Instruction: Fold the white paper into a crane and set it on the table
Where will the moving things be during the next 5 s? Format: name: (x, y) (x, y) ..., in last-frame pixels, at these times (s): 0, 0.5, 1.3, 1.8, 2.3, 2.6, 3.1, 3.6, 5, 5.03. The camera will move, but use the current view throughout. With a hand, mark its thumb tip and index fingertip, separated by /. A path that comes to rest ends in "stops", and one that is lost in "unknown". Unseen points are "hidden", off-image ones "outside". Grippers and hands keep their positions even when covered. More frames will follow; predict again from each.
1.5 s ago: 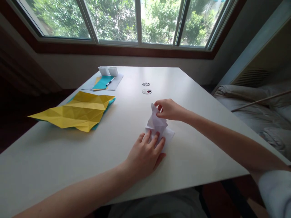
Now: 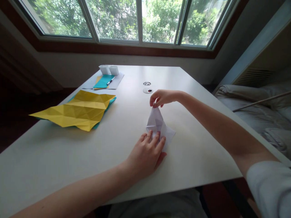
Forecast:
white folded paper: (158, 128) (158, 127) (158, 124) (157, 131) (156, 132) (158, 129) (158, 131) (157, 132) (156, 135) (156, 135)
left hand: (164, 152)/(165, 138) (164, 152)/(164, 139) (152, 149)/(159, 142) (147, 148)/(153, 144) (150, 138)/(154, 129) (151, 137)/(153, 123) (152, 139)/(152, 124) (152, 139)/(151, 124) (146, 142)/(150, 128) (146, 142)/(150, 128)
right hand: (155, 108)/(151, 107) (155, 105)/(151, 106) (169, 116)/(157, 99) (162, 129)/(153, 123) (161, 126)/(155, 122) (165, 121)/(156, 116) (158, 120)/(156, 120) (155, 120)/(156, 121) (172, 125)/(164, 126) (173, 126)/(164, 126)

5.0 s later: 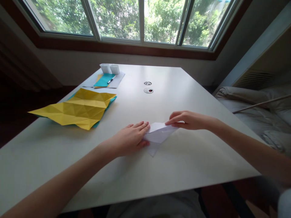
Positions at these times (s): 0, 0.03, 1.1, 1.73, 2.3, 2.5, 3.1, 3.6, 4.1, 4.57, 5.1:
white folded paper: (157, 135) (157, 135) (155, 132) (159, 131) (163, 134) (161, 132) (163, 132) (165, 131) (167, 132) (165, 131) (165, 130)
left hand: (147, 142)/(151, 128) (146, 142)/(151, 128) (155, 147)/(161, 138) (160, 151)/(164, 138) (166, 154)/(168, 141) (167, 153)/(167, 134) (158, 146)/(163, 138) (164, 148)/(168, 135) (166, 149)/(169, 136) (164, 149)/(167, 134) (160, 152)/(160, 141)
right hand: (174, 126)/(165, 126) (174, 127)/(166, 127) (174, 131)/(168, 130) (181, 127)/(179, 127) (176, 123)/(175, 112) (172, 134)/(165, 126) (171, 134)/(164, 131) (171, 132)/(167, 129) (179, 143)/(172, 128) (175, 140)/(170, 135) (172, 132)/(170, 130)

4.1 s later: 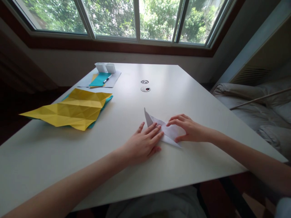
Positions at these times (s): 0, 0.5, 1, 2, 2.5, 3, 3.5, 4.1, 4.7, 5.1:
left hand: (161, 148)/(165, 134) (160, 147)/(163, 132) (156, 151)/(156, 139) (153, 150)/(152, 134) (154, 150)/(153, 135) (153, 150)/(153, 137) (154, 150)/(153, 136) (153, 150)/(152, 135) (153, 150)/(151, 131) (154, 152)/(152, 132)
right hand: (175, 141)/(168, 126) (171, 138)/(166, 133) (167, 130)/(166, 128) (148, 123)/(148, 124) (143, 122)/(143, 125) (141, 122)/(143, 124) (142, 125)/(142, 126) (153, 121)/(145, 121) (158, 127)/(154, 129) (160, 120)/(156, 118)

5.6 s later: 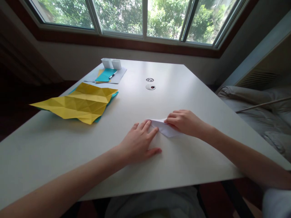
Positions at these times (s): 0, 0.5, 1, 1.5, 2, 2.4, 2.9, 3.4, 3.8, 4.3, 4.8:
white folded paper: (167, 127) (167, 126) (167, 126) (164, 127) (165, 126) (165, 126) (165, 127) (166, 131) (163, 135) stops
left hand: (161, 149)/(158, 129) (162, 152)/(157, 132) (161, 152)/(157, 131) (160, 152)/(157, 130) (157, 140)/(156, 134) (155, 130)/(157, 132) (161, 141)/(160, 129) (163, 143)/(159, 133) (157, 134)/(156, 135) (157, 132)/(158, 133) (160, 141)/(156, 131)
right hand: (169, 122)/(167, 124) (165, 117)/(166, 119) (161, 118)/(161, 120) (166, 127)/(162, 126) (171, 128)/(165, 125) (171, 128)/(166, 125) (169, 128)/(164, 125) (173, 128)/(165, 129) (167, 136)/(162, 132) (165, 131)/(161, 132) (163, 143)/(161, 130)

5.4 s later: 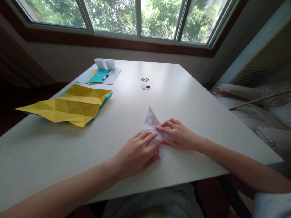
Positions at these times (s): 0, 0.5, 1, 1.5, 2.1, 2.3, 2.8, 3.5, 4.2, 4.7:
white folded paper: (155, 131) (154, 131) (154, 132) (155, 133) (155, 132) (154, 132) (150, 134) (147, 126) (143, 127) (147, 119)
left hand: (158, 155)/(160, 142) (155, 159)/(163, 148) (156, 160)/(162, 150) stops
right hand: (162, 141)/(156, 128) (161, 144)/(147, 130) (157, 137)/(145, 122) unknown

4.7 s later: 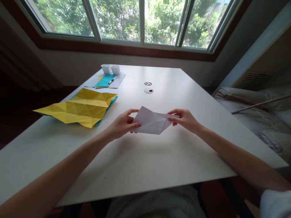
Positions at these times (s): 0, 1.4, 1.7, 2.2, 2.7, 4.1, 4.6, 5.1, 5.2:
white folded paper: (152, 121) (155, 131) (159, 134) (159, 134) (158, 133) (156, 129) (156, 128) (155, 123) (155, 123)
left hand: (142, 124)/(141, 113) (152, 143)/(158, 135) (154, 147)/(164, 140) (154, 148)/(164, 140) (153, 146)/(161, 136) (147, 136)/(151, 130) (148, 133)/(149, 127) (162, 149)/(162, 134) (162, 150)/(163, 134)
right hand: (168, 118)/(167, 116) (169, 126)/(163, 130) (162, 129)/(152, 119) (157, 123)/(149, 114) (159, 118)/(153, 107) (167, 136)/(164, 135) (165, 134)/(162, 134) (166, 126)/(164, 125) (166, 128)/(161, 125)

